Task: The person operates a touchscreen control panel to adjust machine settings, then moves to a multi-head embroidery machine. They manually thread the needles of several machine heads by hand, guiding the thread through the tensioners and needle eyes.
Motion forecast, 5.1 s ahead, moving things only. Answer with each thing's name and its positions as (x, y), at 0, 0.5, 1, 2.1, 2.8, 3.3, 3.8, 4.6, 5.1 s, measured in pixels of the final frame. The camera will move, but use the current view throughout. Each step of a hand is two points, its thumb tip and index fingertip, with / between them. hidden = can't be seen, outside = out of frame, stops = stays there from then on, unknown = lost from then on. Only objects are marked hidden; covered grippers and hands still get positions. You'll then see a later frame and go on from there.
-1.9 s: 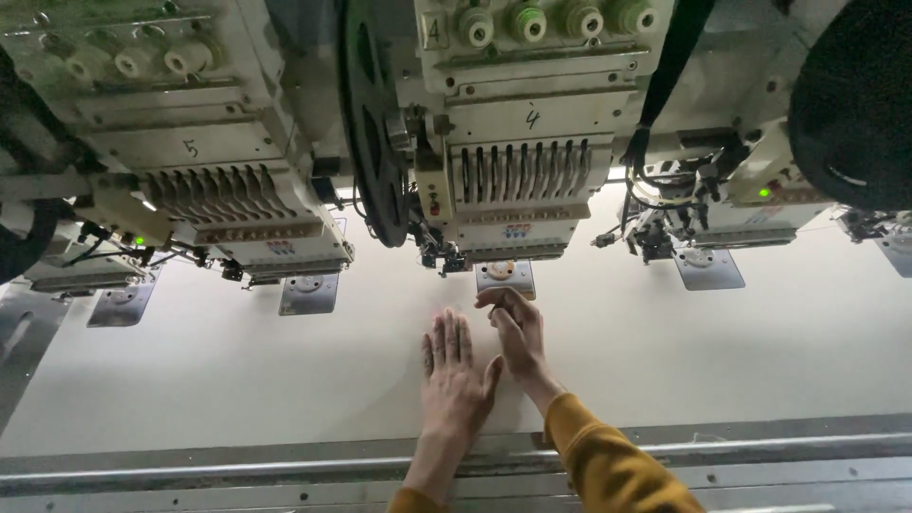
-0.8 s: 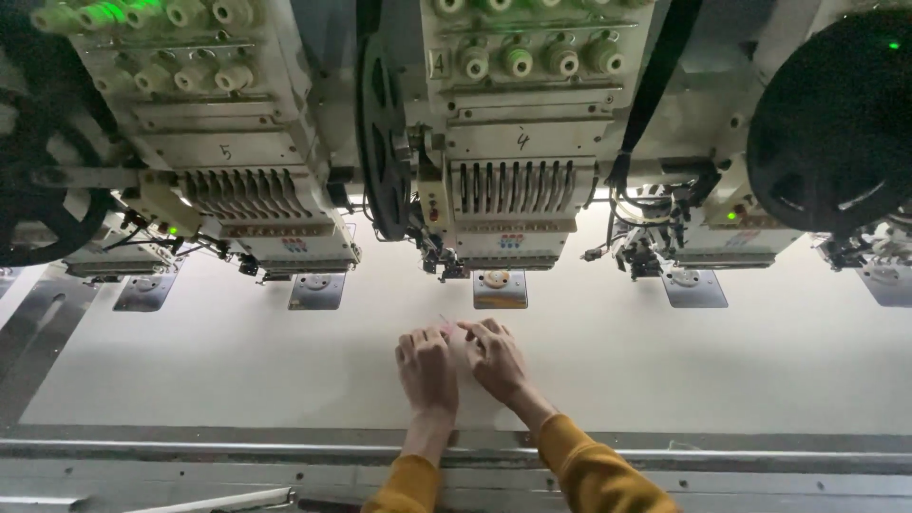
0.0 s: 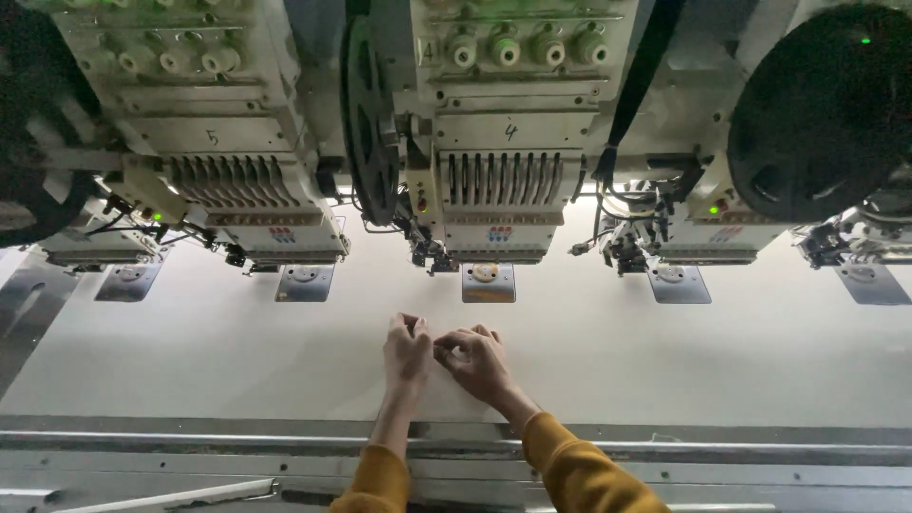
left hand: (417, 320)/(420, 322) (523, 297)/(521, 330) (601, 258)/(597, 282) (594, 264)/(589, 279) (584, 256)/(585, 274) (586, 258)/(586, 277) (571, 327)/(578, 306) (422, 334)/(389, 303) (443, 275)/(428, 276)
right hand: (435, 350)/(434, 346) (553, 324)/(545, 321) (635, 273)/(632, 259) (612, 242)/(624, 260) (620, 236)/(612, 251) (602, 242)/(614, 256) (572, 362)/(583, 350) (457, 344)/(453, 343) (471, 345)/(476, 343)

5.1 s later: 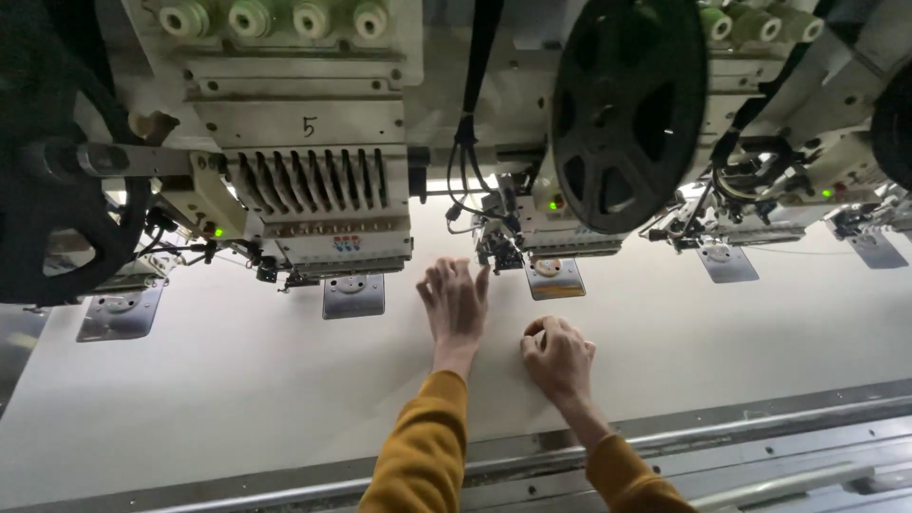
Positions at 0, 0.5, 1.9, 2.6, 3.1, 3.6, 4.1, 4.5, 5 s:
left hand: (488, 269)/(465, 272) (487, 271)/(479, 281) (481, 259)/(476, 279) (471, 258)/(470, 275) (474, 254)/(471, 273) (475, 252)/(470, 272) (477, 254)/(473, 273) (468, 296)/(476, 285) (480, 310)/(476, 293)
right hand: (528, 340)/(529, 337) (482, 257)/(509, 250) (503, 237)/(493, 256) (500, 233)/(487, 249) (478, 228)/(488, 252) (477, 226)/(489, 253) (486, 242)/(496, 262) (498, 345)/(504, 338) (499, 345)/(503, 337)

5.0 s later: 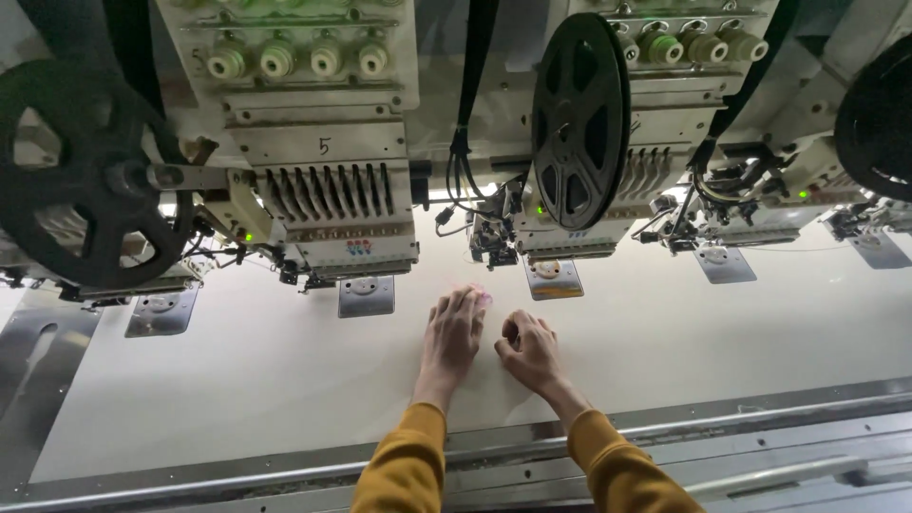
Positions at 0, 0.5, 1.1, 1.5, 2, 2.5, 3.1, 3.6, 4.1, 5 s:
left hand: (482, 310)/(479, 295) (479, 307)/(481, 305) (478, 310)/(475, 312) (468, 307)/(467, 312) (440, 341)/(437, 384) (326, 302)/(329, 332) (334, 296)/(328, 300) (365, 301)/(363, 308) (365, 304)/(359, 303) (336, 313)/(348, 311)
right hand: (502, 345)/(506, 337) (502, 345)/(505, 336) (500, 344)/(501, 335) (500, 343)/(501, 335) (492, 349)/(488, 331) (386, 352)/(381, 335) (479, 313)/(513, 294) (393, 318)/(381, 297) (420, 276)/(430, 277) (397, 284)/(410, 282)

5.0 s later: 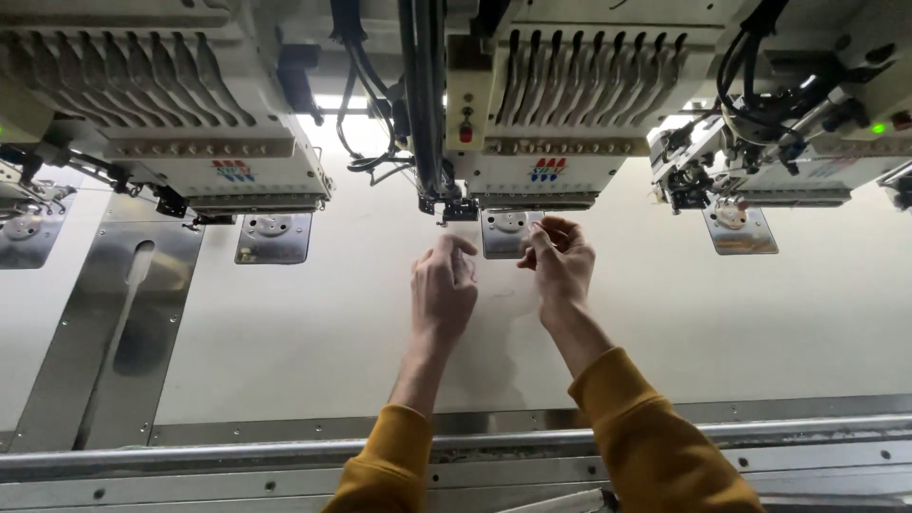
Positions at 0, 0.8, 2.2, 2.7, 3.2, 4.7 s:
left hand: (458, 254)/(472, 253) (489, 243)/(487, 286) (497, 292)/(513, 293) (497, 283)/(508, 287) (662, 238)/(641, 242) outside
right hand: (532, 225)/(544, 224) (535, 217)/(537, 209) (526, 210)/(517, 215) (518, 214)/(511, 221) (891, 249)/(911, 230) outside

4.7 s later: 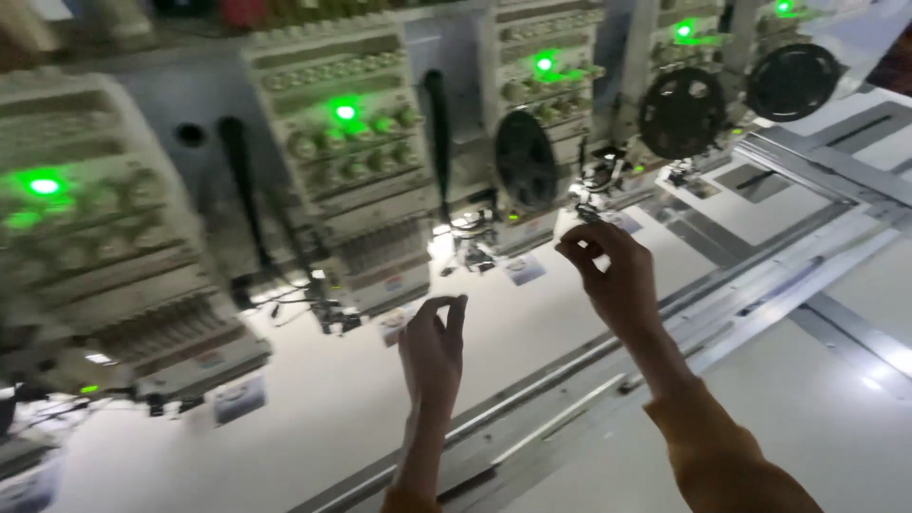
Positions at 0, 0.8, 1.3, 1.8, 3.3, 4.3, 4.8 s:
left hand: (463, 298)/(457, 303) (518, 231)/(512, 236) (523, 218)/(515, 219) (432, 285)/(431, 287) (180, 419)/(199, 435) (187, 394)/(202, 402) (184, 396)/(196, 400)
right hand: (559, 244)/(564, 242) (543, 176)/(544, 173) (548, 175)/(550, 167) (535, 175)/(540, 169) (186, 389)/(199, 388) (110, 396)/(170, 385) (121, 404)/(163, 392)

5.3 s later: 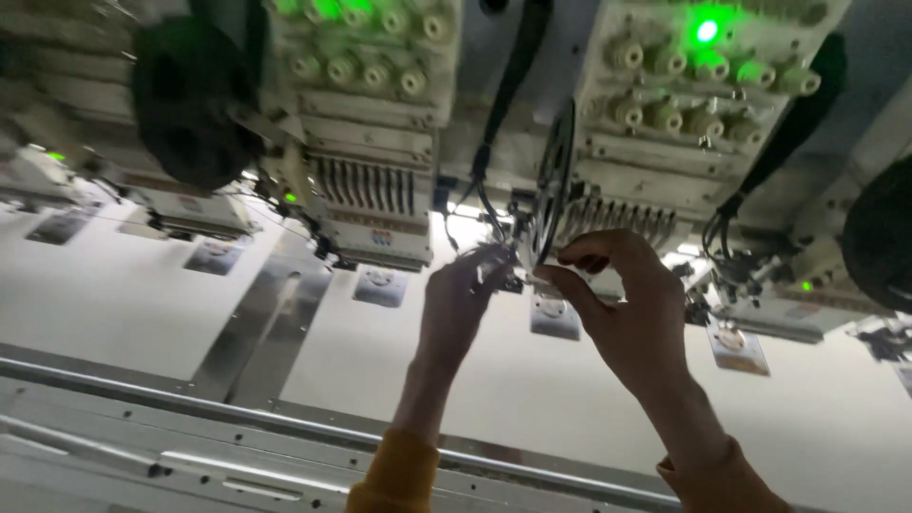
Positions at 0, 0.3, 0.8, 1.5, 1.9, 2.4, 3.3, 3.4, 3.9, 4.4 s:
black spoked sequin reel: (553, 185) (547, 180) (541, 165) (534, 175) (544, 180) (548, 188) (625, 202) (625, 202) hidden hidden
left hand: (519, 264)/(508, 248) (513, 280)/(507, 269) (471, 232)/(467, 227) (527, 253)/(523, 245) (528, 259)/(518, 254) (484, 262)/(488, 259) (324, 310)/(341, 321) (326, 299)/(340, 309) (333, 284)/(342, 284) (342, 285)/(350, 287)
right hand: (546, 269)/(566, 251) (542, 236)/(562, 226) (516, 209)/(537, 205) (555, 184)/(558, 187) (530, 227)/(548, 220) (561, 211)/(568, 217) (385, 337)/(386, 336) (374, 316)/(376, 317) (413, 283)/(440, 282) (396, 276)/(398, 276)

